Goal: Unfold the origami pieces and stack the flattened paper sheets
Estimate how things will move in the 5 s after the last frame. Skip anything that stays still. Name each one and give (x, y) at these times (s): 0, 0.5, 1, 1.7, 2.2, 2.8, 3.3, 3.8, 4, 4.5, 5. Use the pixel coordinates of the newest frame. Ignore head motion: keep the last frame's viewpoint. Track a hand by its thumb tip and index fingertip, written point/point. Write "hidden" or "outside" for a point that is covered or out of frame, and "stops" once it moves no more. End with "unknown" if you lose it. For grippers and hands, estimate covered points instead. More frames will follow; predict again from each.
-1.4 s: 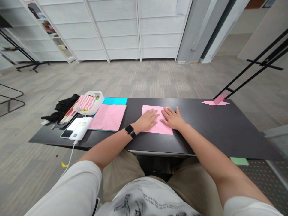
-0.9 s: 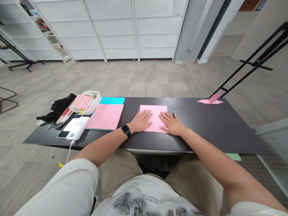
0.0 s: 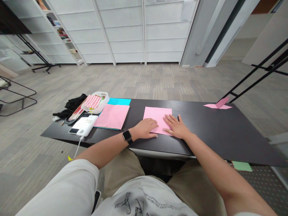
flat pink paper sheet: (158, 120) (157, 119) (142, 102) (114, 117) (115, 116) (113, 115) stops
pink origami crane paper: (219, 105) (219, 105) (219, 105) (219, 105) (219, 105) (219, 105) (219, 105) (219, 105) (219, 105) (196, 97) (159, 107)
left hand: (157, 135)/(158, 127) (157, 131)/(155, 131) (125, 101)/(125, 102) (105, 125)/(103, 128) (123, 122)/(121, 114) (122, 121)/(118, 113) (135, 112)/(135, 108) (155, 106)/(154, 107) (156, 106)/(155, 107) (156, 103)/(155, 104) (157, 105)/(155, 107)
right hand: (164, 129)/(163, 117) (177, 117)/(176, 110) (186, 113)/(185, 109) (179, 115)/(182, 109) (179, 116)/(181, 111) (179, 116)/(181, 111) (182, 115)/(182, 111) (205, 114)/(204, 110) (217, 111)/(216, 107) (196, 101)/(195, 99) (162, 105)/(160, 105)

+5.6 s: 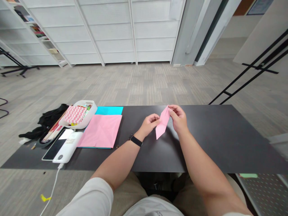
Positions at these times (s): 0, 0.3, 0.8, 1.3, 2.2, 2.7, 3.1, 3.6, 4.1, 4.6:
pink origami crane paper: (163, 122) (162, 121) (164, 125) (163, 120) (158, 110) (158, 115) (157, 118) (158, 118) (160, 118) (162, 119)
left hand: (162, 121)/(159, 121) (161, 120)/(158, 120) (164, 123)/(160, 123) (162, 122)/(159, 117) (158, 117)/(155, 115) (155, 116)/(156, 116) (158, 119)/(157, 116) (156, 118)/(158, 117) (156, 118)/(157, 117) (159, 122)/(158, 122)
right hand: (169, 110)/(169, 108) (168, 112)/(168, 108) (172, 108)/(170, 110) (169, 109)/(167, 112) (158, 117)/(158, 116) (161, 116)/(159, 111) (162, 117)/(159, 117) (164, 115)/(161, 116) stops

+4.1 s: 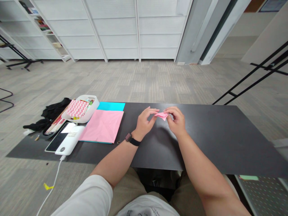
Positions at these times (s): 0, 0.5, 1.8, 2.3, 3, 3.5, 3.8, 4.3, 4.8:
left hand: (158, 116)/(159, 115) (161, 119)/(159, 119) (158, 119)/(157, 119) (158, 119)/(157, 119) (158, 119)/(156, 119) (158, 115)/(156, 114) (156, 113)/(151, 107) (157, 113)/(152, 113) (157, 114)/(156, 111)
right hand: (166, 113)/(164, 114) (167, 113)/(165, 113) (161, 118)/(161, 113) (162, 117)/(163, 114) (166, 115)/(163, 109) (166, 112)/(165, 111) (162, 114)/(163, 106) (162, 115)/(163, 113) (165, 114)/(163, 115)

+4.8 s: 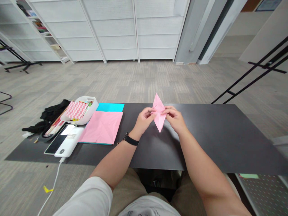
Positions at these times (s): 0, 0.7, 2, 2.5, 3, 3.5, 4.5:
pink origami crane paper: (159, 112) (160, 115) (166, 108) (165, 111) (157, 110) (161, 110) (176, 110)
left hand: (156, 114)/(155, 111) (158, 116)/(154, 116) (151, 112)/(148, 107) (147, 107)/(145, 109) (139, 106)/(138, 106) (139, 105)/(138, 107) (149, 113)/(150, 109)
right hand: (164, 114)/(162, 115) (166, 112)/(161, 109) (180, 105)/(180, 104) (178, 109)/(179, 106) (172, 116)/(172, 108) (179, 106)/(180, 107) (201, 99)/(201, 101)

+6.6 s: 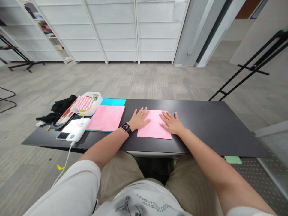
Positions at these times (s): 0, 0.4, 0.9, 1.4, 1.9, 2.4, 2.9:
left hand: (150, 120)/(150, 111) (155, 126)/(156, 117) (154, 128)/(155, 118) (154, 127)/(155, 118) (153, 127)/(154, 117) (141, 134)/(146, 126) (156, 141)/(157, 132)
right hand: (160, 124)/(159, 115) (160, 124)/(159, 115) (165, 132)/(161, 122) (171, 139)/(166, 128) (169, 136)/(165, 126) stops

